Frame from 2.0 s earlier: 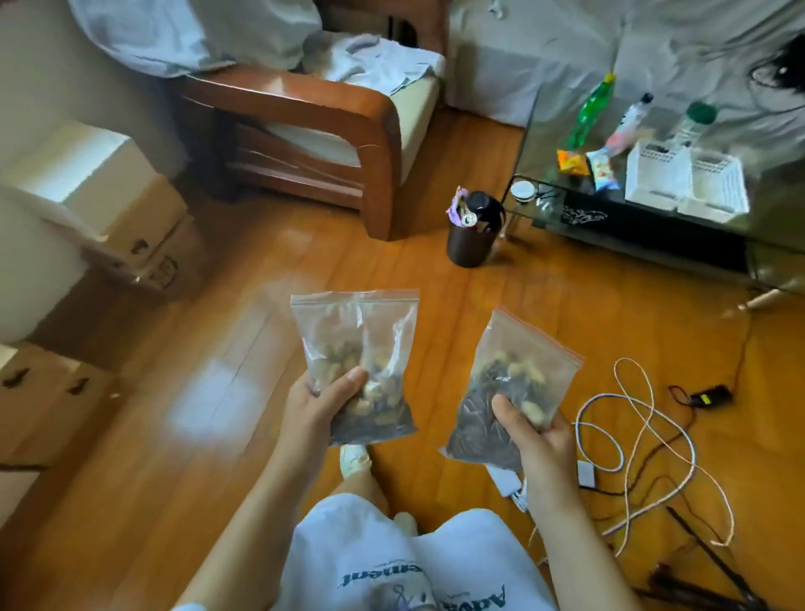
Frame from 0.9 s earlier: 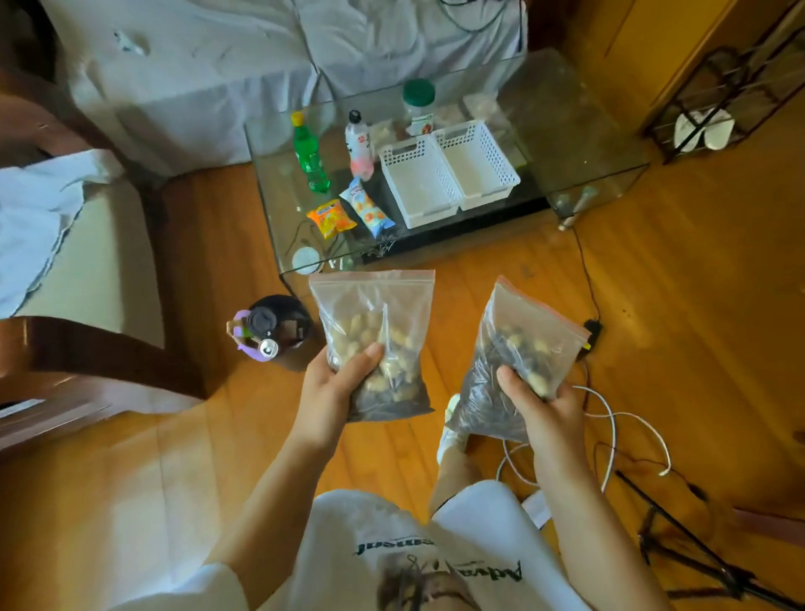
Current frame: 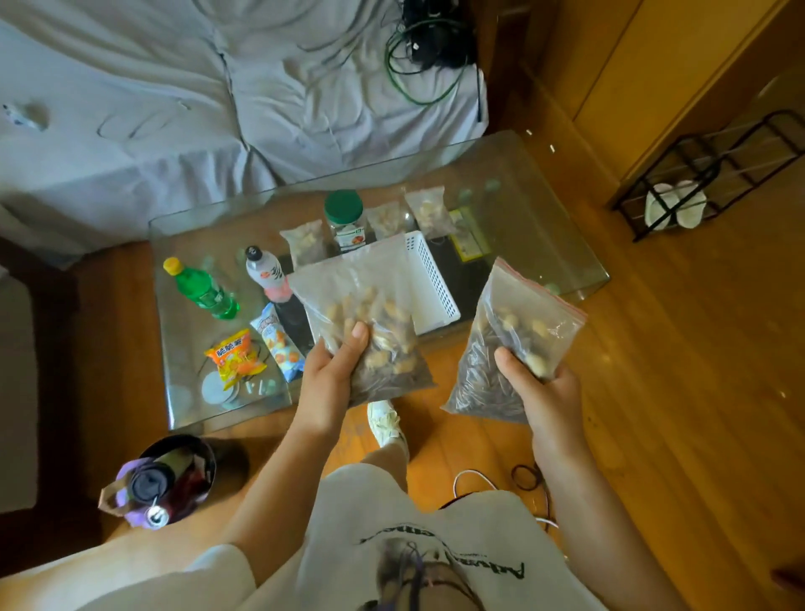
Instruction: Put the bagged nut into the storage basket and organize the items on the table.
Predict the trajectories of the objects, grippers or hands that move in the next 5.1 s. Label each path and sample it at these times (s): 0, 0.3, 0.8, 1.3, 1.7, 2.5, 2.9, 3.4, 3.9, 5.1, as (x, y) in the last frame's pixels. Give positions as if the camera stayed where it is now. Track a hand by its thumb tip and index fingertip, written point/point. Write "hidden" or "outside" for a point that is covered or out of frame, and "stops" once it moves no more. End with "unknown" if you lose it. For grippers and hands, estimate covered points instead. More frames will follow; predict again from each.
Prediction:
clear zip bag of nuts: (365, 325) (378, 209) (362, 192) (392, 267) (395, 273) (396, 281) (392, 280) (394, 270) (392, 256) (385, 234)
clear zip bag of nuts with red seal: (513, 346) (499, 213) (473, 173) (418, 259) (411, 265) (423, 267) (423, 263) (417, 270) (389, 262) (388, 265)
left hand: (365, 328)/(381, 321) (380, 191)/(388, 196) (374, 180)/(371, 174) (395, 259)/(386, 259) (398, 264)/(393, 262) (383, 276)/(387, 282) (378, 274)/(386, 276) (393, 263)/(392, 272) (386, 240)/(385, 236) (358, 227)/(368, 223)
right hand: (496, 353)/(509, 333) (480, 216)/(491, 205) (463, 175)/(472, 168) (418, 266)/(428, 262) (407, 262)/(413, 259) (431, 261)/(433, 262) (435, 253)/(435, 255) (421, 267)/(424, 272) (397, 255)/(394, 261) (386, 283)/(376, 259)

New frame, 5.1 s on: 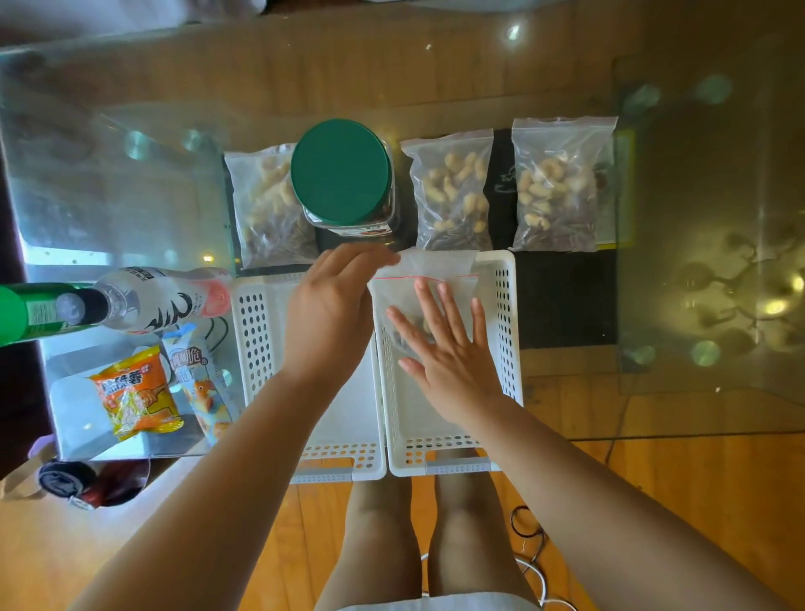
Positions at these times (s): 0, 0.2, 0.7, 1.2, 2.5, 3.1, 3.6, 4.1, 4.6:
clear zip bag of nuts: (450, 190) (450, 190) (450, 190) (468, 194) (494, 180) (528, 162) (521, 450) (461, 459) (438, 439)
clear zip bag of nuts: (558, 184) (558, 184) (558, 184) (571, 194) (597, 213) (609, 230) (633, 387) (439, 431) (427, 394)
left hand: (355, 274)/(387, 254) (376, 305)/(408, 286) (466, 142)/(497, 97) (440, 154)/(453, 144) (472, 177)/(457, 188) (490, 144)/(476, 160) (466, 471)/(492, 446) (407, 466)/(426, 484) (388, 441)/(401, 419)
right hand: (403, 360)/(398, 303) (404, 353)/(395, 302) (548, 164)/(547, 121) (603, 157)/(590, 156) (603, 217)/(603, 221) (640, 233)/(636, 238) (677, 391)/(676, 408) (458, 428)/(474, 449) (444, 371)/(437, 363)

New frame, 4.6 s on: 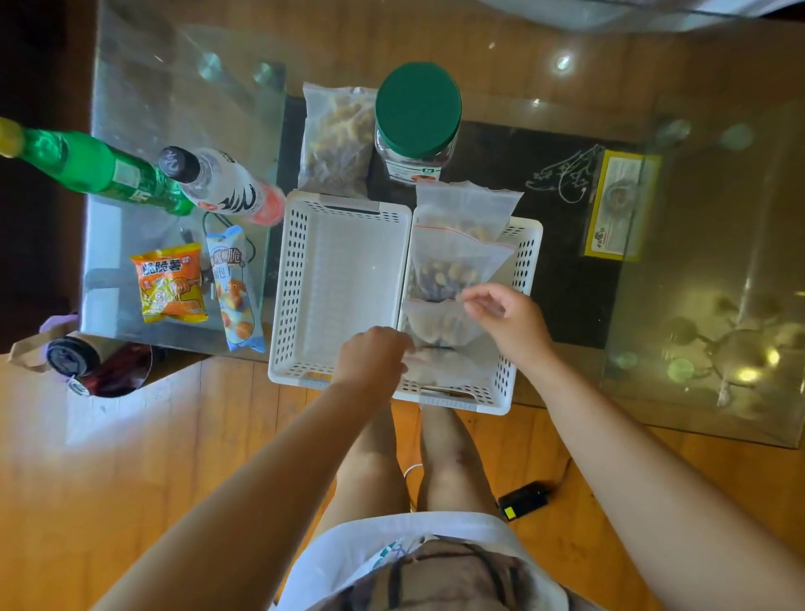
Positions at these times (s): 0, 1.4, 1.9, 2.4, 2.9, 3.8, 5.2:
clear zip bag of nuts: (444, 322) (424, 312) stops
clear zip bag of nuts: (337, 141) (337, 141) (325, 137) (352, 158) (310, 156) (595, 336) (612, 324)
left hand: (401, 357)/(413, 344) (301, 290)/(278, 235) (282, 275)/(302, 254) (285, 276)/(303, 240) (279, 274)/(289, 242) (388, 350)/(386, 317) (477, 321)/(477, 295)
right hand: (464, 304)/(459, 298) (411, 294)/(438, 201) (306, 125)/(303, 99) (351, 108)/(350, 86) (315, 122)/(321, 126) (621, 332)/(627, 329) (613, 340)/(646, 332)

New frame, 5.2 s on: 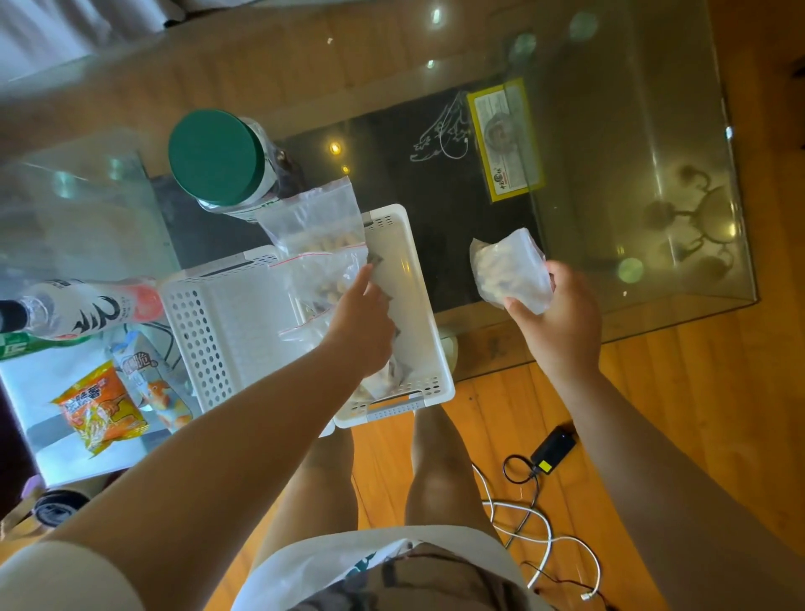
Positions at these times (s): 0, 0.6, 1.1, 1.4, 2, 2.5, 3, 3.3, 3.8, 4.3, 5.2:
clear zip bag of nuts: (509, 271) (446, 320) (409, 314) (421, 313) (399, 326) (407, 319) stops
orange snack packet: (101, 407) (101, 407) (101, 407) (101, 407) (101, 407) (101, 407) (101, 409) (78, 414) (112, 431) (217, 366) (226, 370)
light blue snack packet: (151, 378) (151, 378) (151, 378) (151, 378) (151, 378) (151, 378) (164, 381) (124, 395) (201, 387) (243, 344) (252, 338)
left hand: (381, 324)/(377, 298) (385, 346)/(388, 310) (377, 346)/(379, 315) (379, 344)/(383, 310) (283, 352)/(308, 332) (48, 443)/(52, 428) (104, 421)/(95, 420) (90, 424)/(95, 424) (138, 448)/(114, 438) (232, 381)/(223, 380) (242, 403)/(222, 363)
right hand: (507, 289)/(538, 266) (455, 324)/(472, 357) (404, 312)/(413, 331) (420, 307)/(424, 319) (355, 314)/(339, 306) (113, 405)/(111, 389) (164, 409)/(186, 367) (128, 418)/(148, 375) (212, 415)/(236, 364) (269, 373)/(280, 323) (278, 394)/(272, 336)

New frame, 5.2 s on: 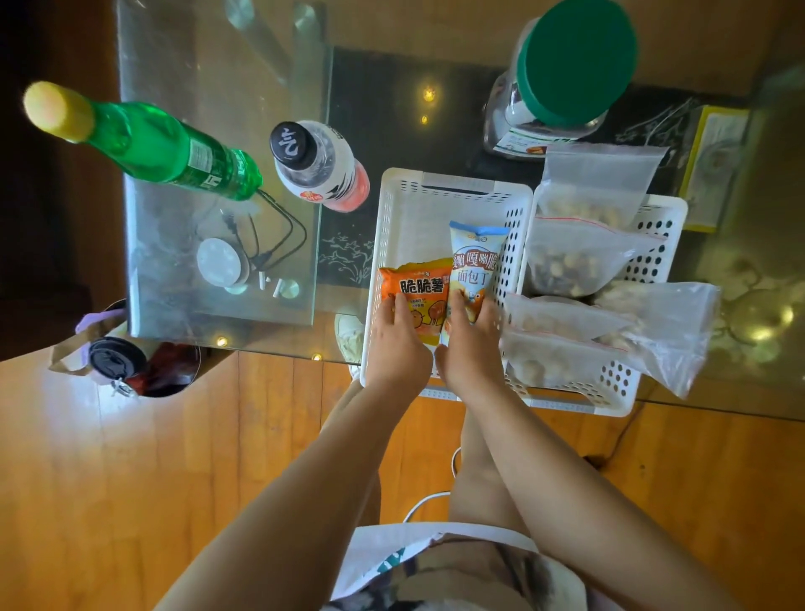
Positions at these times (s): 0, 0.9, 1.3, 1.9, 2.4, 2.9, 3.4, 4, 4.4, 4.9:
orange snack packet: (419, 299) (354, 319) stops
light blue snack packet: (470, 277) (403, 306) stops
green soda bottle with yellow cap: (151, 144) (151, 144) (166, 148) (196, 228) (199, 251) (191, 247) (208, 244) (241, 243) (260, 245) (277, 242)
white and pink bottle with black cap: (318, 165) (318, 165) (318, 165) (318, 165) (318, 165) (318, 165) (311, 171) (322, 252) (323, 253) (340, 249)
clear jar with green lid: (560, 78) (560, 78) (544, 88) (487, 197) (269, 332) (273, 322) (274, 334) (274, 334) (274, 334) (284, 330)
left hand: (411, 338)/(396, 286) (208, 236)/(173, 203) (143, 131)/(131, 95) (176, 224)/(161, 194) (197, 265)/(181, 225) (202, 260)/(181, 223) (209, 267)/(197, 215) (246, 269)/(229, 216) (262, 271)/(255, 219) (285, 327)/(271, 265)
right hand: (445, 341)/(461, 280) (473, 141)/(481, 86) (515, 108)/outside (429, 265)/(558, 77) (229, 373)/(284, 277) (229, 325)/(320, 251) (291, 170)/(296, 128) (326, 266)/(313, 224) (324, 267)/(315, 221) (317, 319)/(365, 256)

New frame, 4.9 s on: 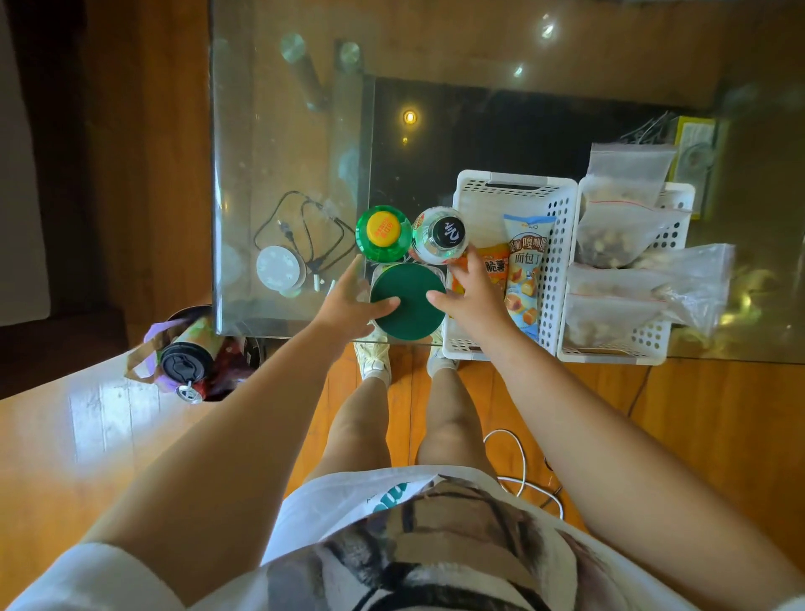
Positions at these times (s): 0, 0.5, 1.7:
left hand: (397, 302)/(372, 254) (400, 257)/(355, 196) (402, 298)/(391, 270)
right hand: (424, 293)/(455, 241) (429, 246)/(438, 201) (420, 299)/(439, 267)

